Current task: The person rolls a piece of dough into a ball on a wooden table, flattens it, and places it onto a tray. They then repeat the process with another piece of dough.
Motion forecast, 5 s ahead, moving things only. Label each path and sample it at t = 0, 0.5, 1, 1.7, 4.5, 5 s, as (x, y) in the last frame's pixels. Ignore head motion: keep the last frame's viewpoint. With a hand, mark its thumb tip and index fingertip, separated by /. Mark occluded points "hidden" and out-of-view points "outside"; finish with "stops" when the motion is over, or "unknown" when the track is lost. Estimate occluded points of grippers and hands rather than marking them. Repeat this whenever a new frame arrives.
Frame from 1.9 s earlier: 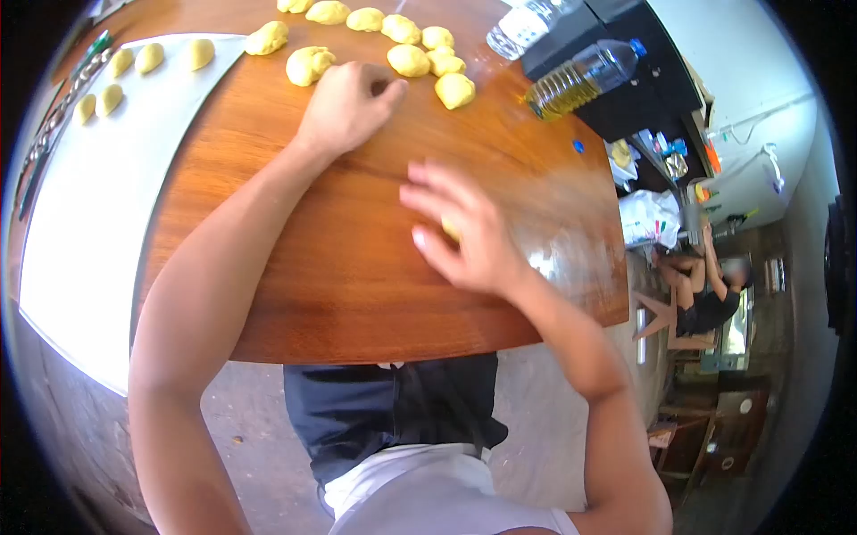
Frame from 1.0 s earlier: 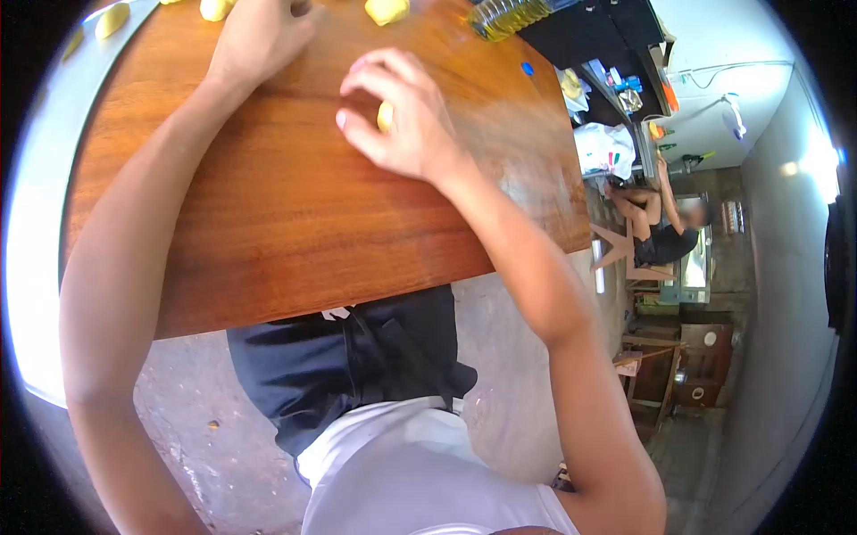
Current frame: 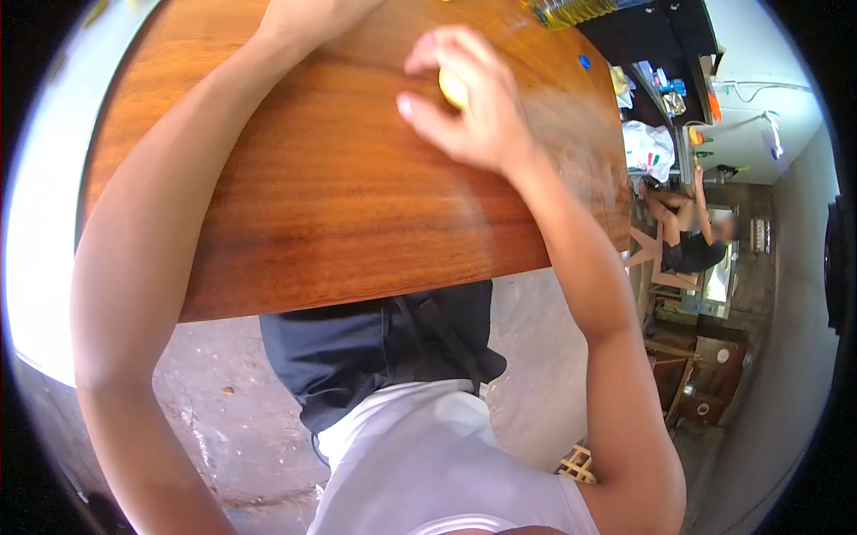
yellow dough ball: (454, 87) (456, 114) (454, 106) (511, 63) hidden (516, 128)
right hand: (404, 104)/(414, 69) (409, 142)/(424, 110) (413, 156)/(421, 132) (477, 63)/(502, 53) unknown

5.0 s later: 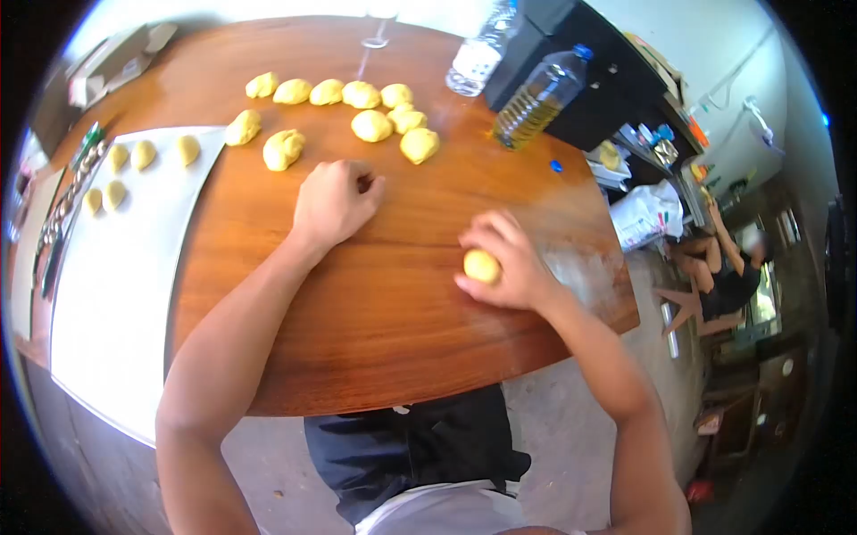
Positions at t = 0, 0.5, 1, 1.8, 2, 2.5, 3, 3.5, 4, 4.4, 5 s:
yellow dough ball: (482, 266) (475, 273) (453, 243) (426, 265) (419, 271) (432, 277) (459, 283) (481, 278) (484, 264) (480, 290) (434, 231)
right hand: (458, 277)/(464, 247) (449, 285)/(459, 259) (430, 250)/(434, 230) unknown

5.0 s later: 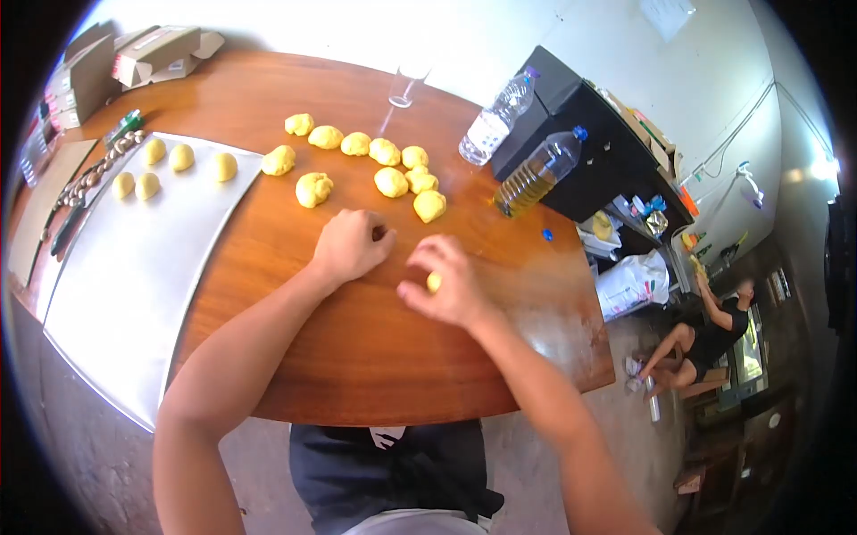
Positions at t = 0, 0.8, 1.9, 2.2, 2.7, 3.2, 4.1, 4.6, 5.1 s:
yellow dough ball: (435, 281) (453, 330) (444, 303) (442, 295) (447, 288) (428, 293) (447, 315) (441, 314) hidden
left hand: (391, 234)/(376, 240) (390, 234)/(377, 237) (387, 235)/(375, 236) (390, 236)/(377, 237) (389, 235)/(376, 236) (389, 235)/(376, 235) (420, 280)/(403, 300) (505, 466)/(500, 469) (326, 468)/(322, 470)
right hand: (409, 296)/(419, 273) (429, 336)/(437, 314) (398, 329)/(410, 313) (419, 302)/(430, 287) (423, 299)/(436, 285) (404, 299)/(417, 285) (431, 313)/(443, 310) (432, 313)/(439, 311) (426, 317)/(428, 304)

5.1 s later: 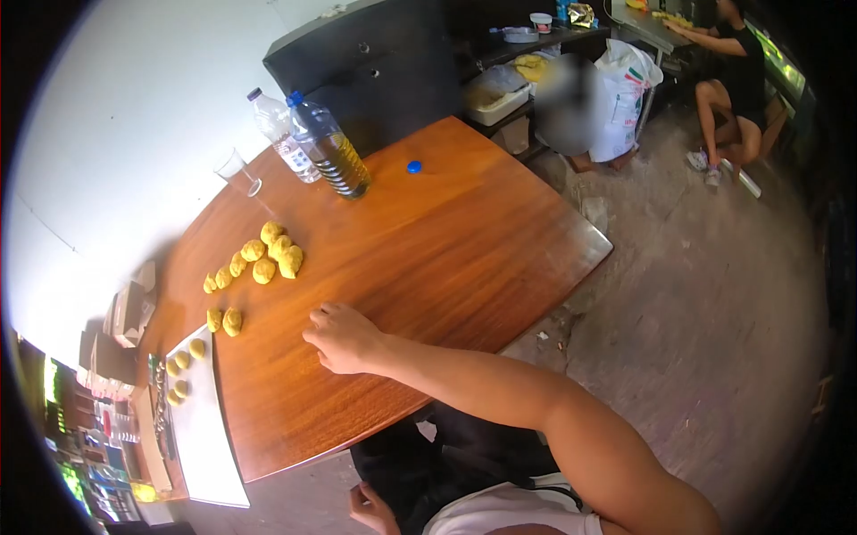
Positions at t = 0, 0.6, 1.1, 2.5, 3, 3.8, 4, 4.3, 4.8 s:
yellow dough ball: hidden hidden hidden (316, 339) (319, 339) (321, 337) (321, 338) (298, 334) (317, 339)
left hand: (367, 484)/(373, 486) (373, 507)/(373, 510) (407, 505)/(405, 508) (248, 410)/(253, 396) (267, 316)/(268, 320) stops
right hand: (321, 353)/(318, 342) (327, 362)/(325, 355) (329, 360)/(325, 351) (326, 350)/(305, 340) (325, 353)/(301, 341) (326, 353)/(306, 333) (327, 353)/(307, 335) (307, 350)/(282, 333) (324, 349)/(304, 336)

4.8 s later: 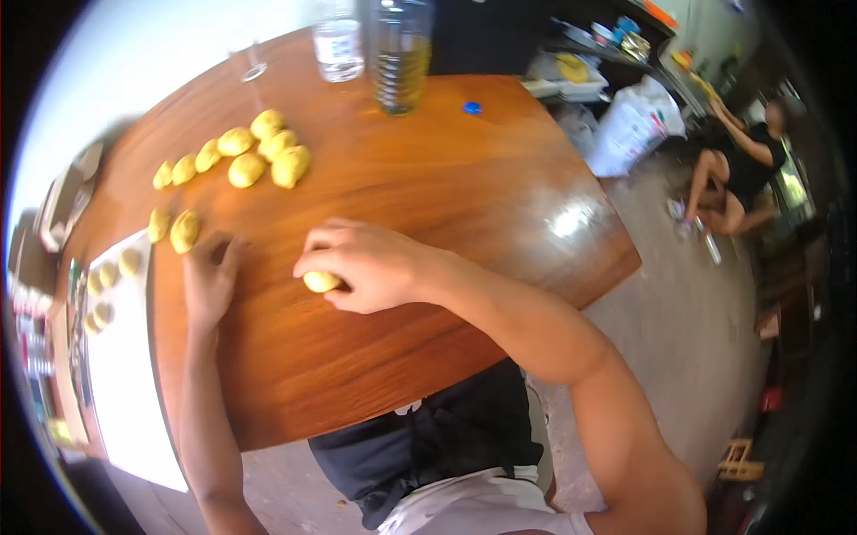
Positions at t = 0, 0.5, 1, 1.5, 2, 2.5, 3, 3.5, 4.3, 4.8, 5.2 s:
yellow dough ball: (321, 280) (324, 269) (308, 270) (311, 289) (287, 258) (291, 271) (296, 284) (302, 297) (316, 246) (310, 229) (344, 268)
left hand: (239, 238)/(241, 247) (251, 242)/(248, 246) (255, 246)/(252, 248) (233, 223)/(236, 233) (247, 226)/(246, 230) (251, 220)/(250, 233) (248, 217)/(244, 236) (244, 223)/(243, 235) (250, 227)/(248, 235) stops
right hand: (328, 296)/(302, 273) (316, 295)/(307, 244) (321, 295)/(292, 255) (331, 312)/(287, 274) (273, 272)/(270, 252) (277, 309)/(272, 275) (282, 307)/(273, 275) (298, 337)/(283, 307) (304, 270)/(292, 239) (302, 253)/(295, 231) (345, 278)/(322, 256)

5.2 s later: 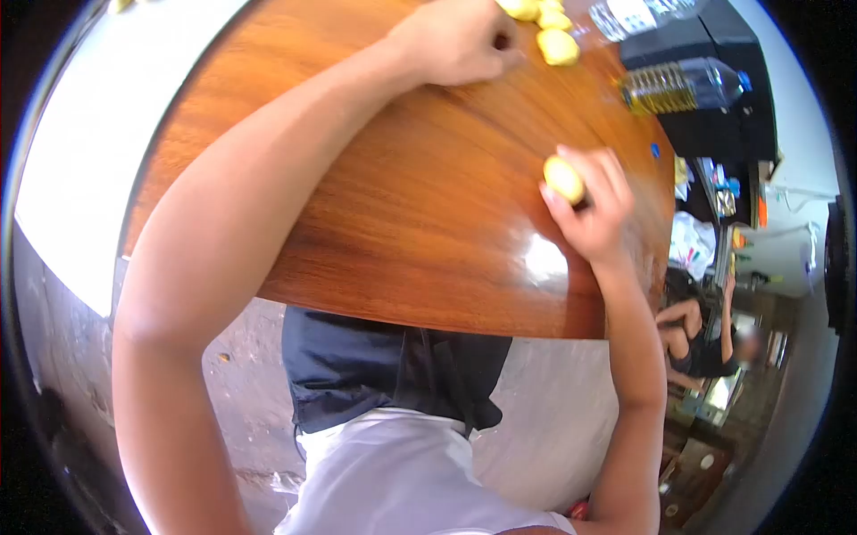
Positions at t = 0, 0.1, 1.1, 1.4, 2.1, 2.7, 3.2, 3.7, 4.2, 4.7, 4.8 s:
yellow dough ball: (564, 179) (534, 142) (535, 129) (569, 190) (617, 150) (605, 153) (605, 175) (603, 178) (586, 170) (585, 151) (541, 164)
left hand: (513, 53)/(484, 51) (508, 54)/(477, 52) (513, 54)/(484, 45) (512, 55)/(485, 50) (509, 44)/(475, 49) (517, 49)/(488, 49) (515, 52)/(488, 49) (516, 55)/(491, 50) (510, 59)/(484, 54) (497, 60)/(483, 53) (511, 58)/(486, 49)
right hand: (546, 183)/(557, 152) (497, 144)/(514, 103) (510, 117)/(531, 108) (543, 189)/(556, 164) (592, 130)/(598, 122) (570, 127)/(592, 126) (587, 147)/(600, 146) (580, 158)/(598, 147) (552, 149)/(565, 133) (550, 129)/(568, 127) (505, 154)/(522, 138)

